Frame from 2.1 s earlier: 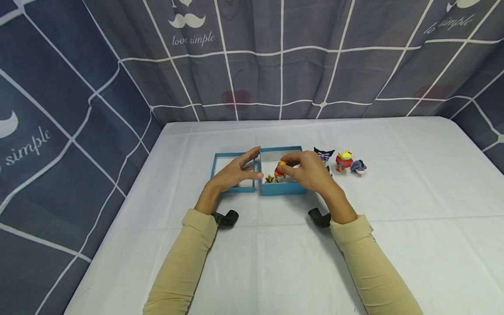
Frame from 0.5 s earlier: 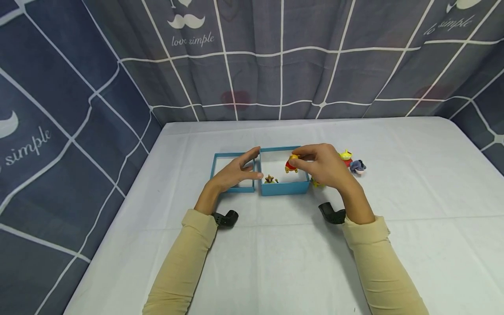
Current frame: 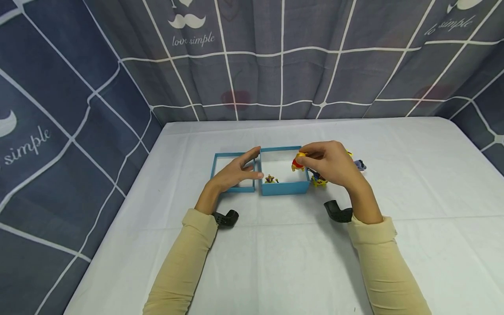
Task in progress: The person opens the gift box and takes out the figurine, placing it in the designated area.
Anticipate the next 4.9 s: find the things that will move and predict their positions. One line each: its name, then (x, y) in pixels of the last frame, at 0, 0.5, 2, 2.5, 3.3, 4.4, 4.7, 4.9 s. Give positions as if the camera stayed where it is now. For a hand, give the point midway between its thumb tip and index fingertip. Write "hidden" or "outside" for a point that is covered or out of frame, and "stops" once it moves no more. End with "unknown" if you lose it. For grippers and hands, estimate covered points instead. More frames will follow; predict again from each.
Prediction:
Winnie the Pooh figurine: (299, 162) (309, 162) (336, 164) (341, 167) (339, 178) stops
right hand: (298, 159) (308, 159) (334, 161) (340, 164) (339, 175) (336, 177) (338, 174) (341, 172)

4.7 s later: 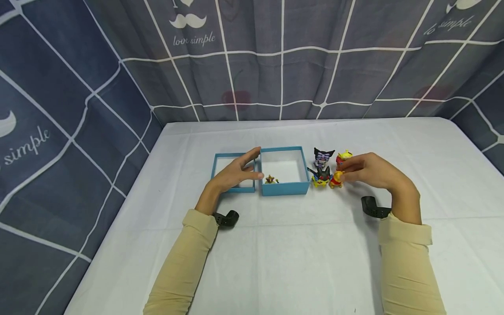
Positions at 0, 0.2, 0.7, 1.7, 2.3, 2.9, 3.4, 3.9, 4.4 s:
right hand: (339, 174) (341, 172) (336, 164) (273, 173) (264, 177) (264, 180) (265, 176) (267, 174) (267, 173)

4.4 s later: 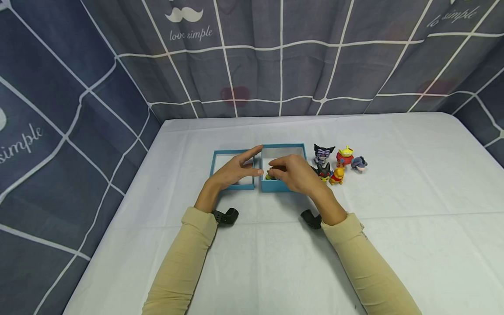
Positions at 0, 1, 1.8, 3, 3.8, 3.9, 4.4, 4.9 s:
small yellow-green, red and brown figurine: (269, 177) (270, 175) (270, 174) (271, 173) (276, 168) (277, 167) (283, 164) (289, 163)
right hand: (267, 170) (263, 172) (265, 172) (266, 170) (273, 161) (275, 160) (281, 158) (288, 157)

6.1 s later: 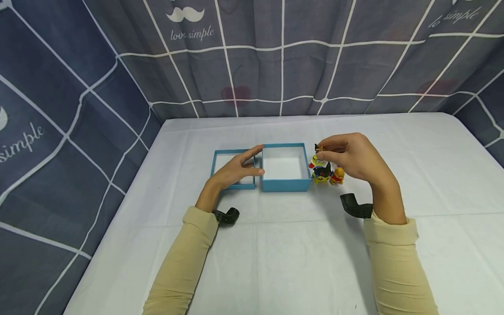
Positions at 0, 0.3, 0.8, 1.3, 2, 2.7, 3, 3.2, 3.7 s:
small yellow-green, red and brown figurine: (317, 161) (326, 160) (341, 159) (351, 161) (359, 167) (360, 171) (359, 173) stops
right hand: (317, 152) (327, 151) (341, 152) (355, 153) (362, 158) (362, 165) (361, 166) (361, 167) (362, 170)

